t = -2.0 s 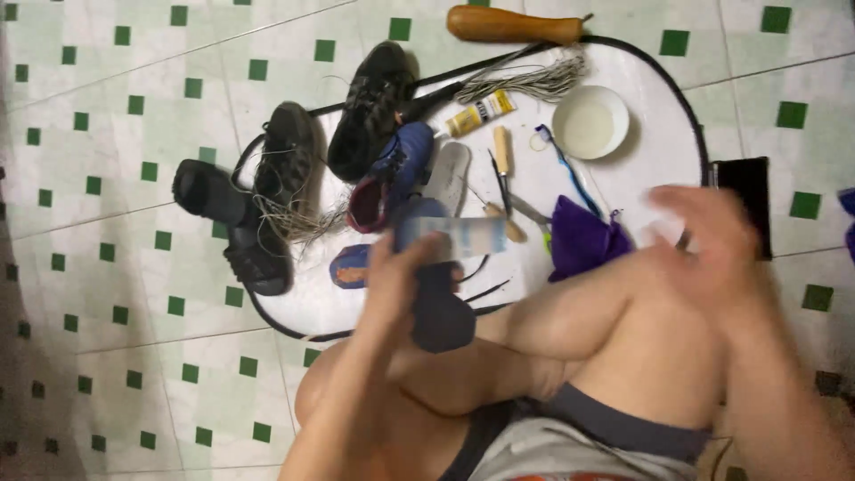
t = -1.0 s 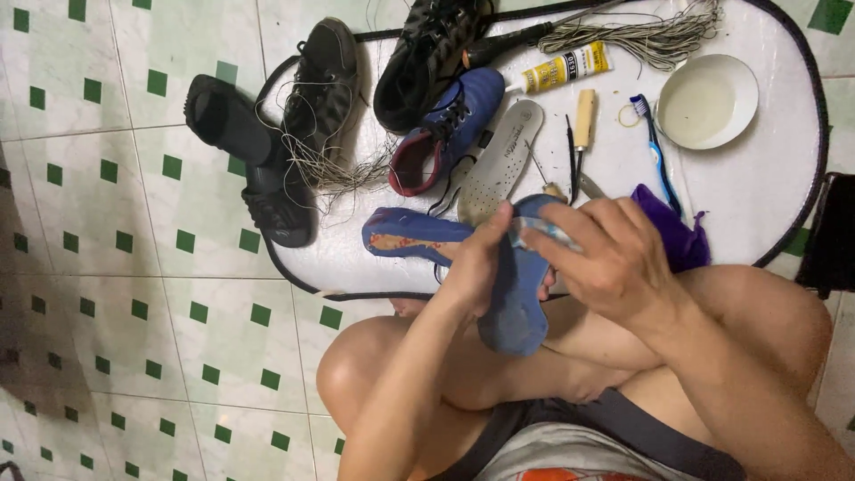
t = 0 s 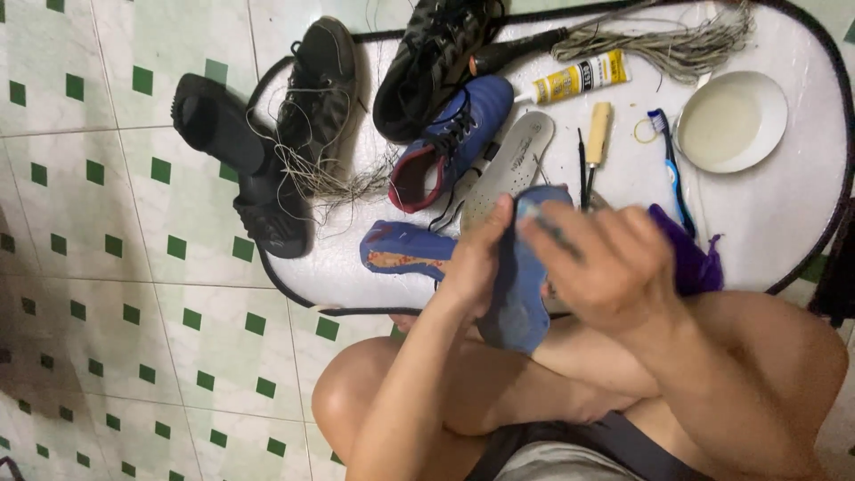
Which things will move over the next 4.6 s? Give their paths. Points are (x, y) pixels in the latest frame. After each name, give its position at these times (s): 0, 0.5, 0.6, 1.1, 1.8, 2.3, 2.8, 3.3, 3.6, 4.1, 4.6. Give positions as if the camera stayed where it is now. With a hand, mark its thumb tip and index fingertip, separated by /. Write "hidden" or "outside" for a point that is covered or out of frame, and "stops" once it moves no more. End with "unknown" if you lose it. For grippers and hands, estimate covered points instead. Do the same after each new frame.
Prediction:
blue rubber shoe sole: (524, 271) (531, 276) (535, 276) (539, 271) (538, 262) (540, 269) (553, 277) (538, 300) (545, 317) (552, 324) (539, 341)
blue and white striped sandpaper piece: (552, 227) (559, 227) (588, 219) (618, 211) (604, 213) (584, 229) (630, 224) (578, 231) (601, 251) (625, 216) (594, 244)
left hand: (508, 196)/(539, 217) (526, 206)/(556, 271) (529, 211)/(567, 272) (518, 207)/(570, 197) (519, 198)/(562, 256) (529, 205)/(566, 255) (538, 212)/(574, 276) (524, 220)/(570, 257) (531, 227)/(589, 285) (573, 293)/(595, 254) (574, 297)/(585, 262)
right hand: (536, 218)/(527, 222) (545, 238)/(534, 223) (576, 214)/(557, 216) (617, 204)/(590, 189) (594, 200)/(572, 201) (565, 228)/(548, 216) (663, 237)/(597, 212) (587, 229)/(551, 219) (619, 253)/(568, 227) (609, 201)/(595, 210) (574, 235)/(583, 223)

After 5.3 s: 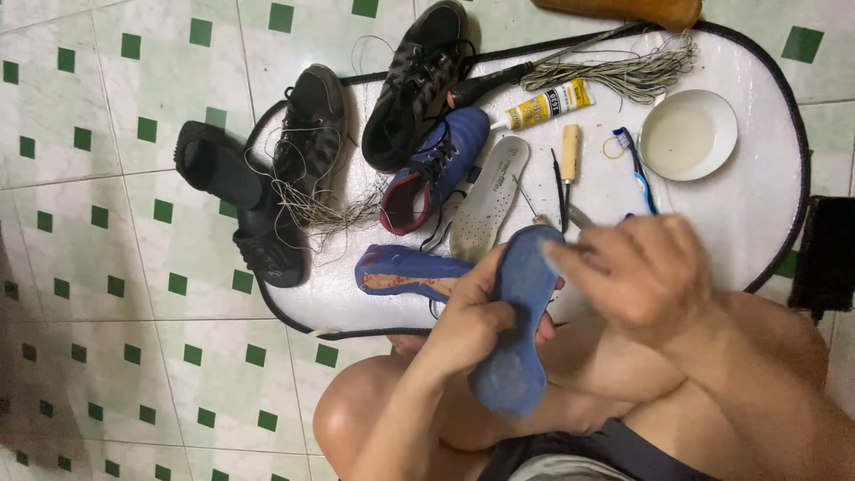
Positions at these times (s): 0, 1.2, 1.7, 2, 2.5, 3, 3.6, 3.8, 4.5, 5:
blue rubber shoe sole: (518, 321) (504, 292) (513, 233) (525, 297) (525, 314) (524, 322) (527, 323) (538, 315) (545, 312) (532, 297)
blue and white striped sandpaper piece: (574, 259) (613, 219) (630, 225) (587, 250) (558, 256) (582, 228) (580, 234) (626, 205) (613, 198) (588, 203)
left hand: (514, 325)/(543, 262) (519, 273)/(534, 247) (509, 261)/(500, 203) (557, 265)/(546, 246) (552, 299)/(557, 251) (550, 311)/(550, 275) (552, 318)/(560, 277) (559, 309)/(559, 280) (549, 271)/(564, 289) (562, 281)/(549, 275)
right hand: (556, 253)/(545, 236) (612, 218)/(586, 214) (639, 232)/(614, 223) (589, 248)/(563, 248) (563, 252)/(539, 243) (560, 235)/(579, 215) (556, 234)/(575, 221) (651, 198)/(599, 196) (598, 184)/(608, 200) (589, 191)/(592, 189)

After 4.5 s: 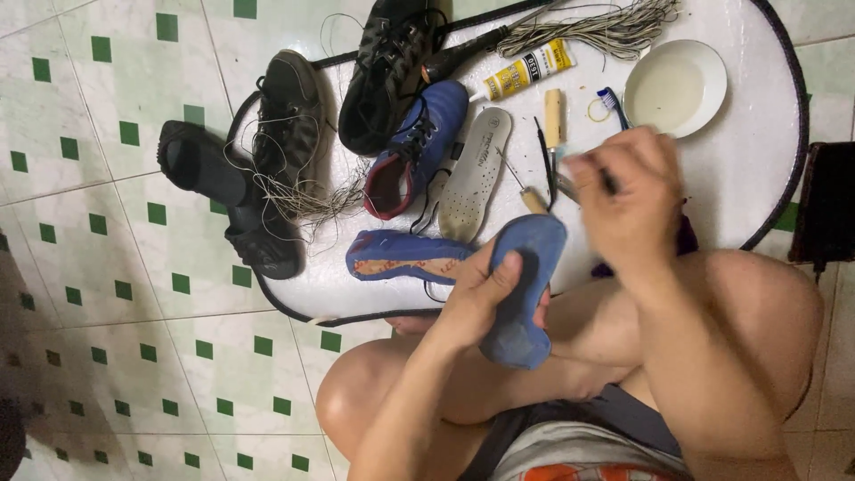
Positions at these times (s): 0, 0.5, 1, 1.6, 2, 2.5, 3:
blue rubber shoe sole: (522, 291) (510, 277) (526, 289) (526, 292) (523, 283) (502, 270) (468, 258)
blue and white striped sandpaper piece: (588, 168) (571, 173) (580, 170) stops
left hand: (523, 250)/(542, 266) (538, 258)/(525, 253) (561, 273)/(547, 266) (562, 270)/(549, 267) (559, 262)/(548, 255) (516, 247)/(504, 219) (471, 224)/(467, 228)
right hand: (572, 155)/(585, 170) (572, 160)/(575, 158) (511, 207)/(520, 211) (531, 188)/(514, 190) (531, 190)/(517, 173) (641, 163)/(614, 118) (587, 199)/(589, 203)

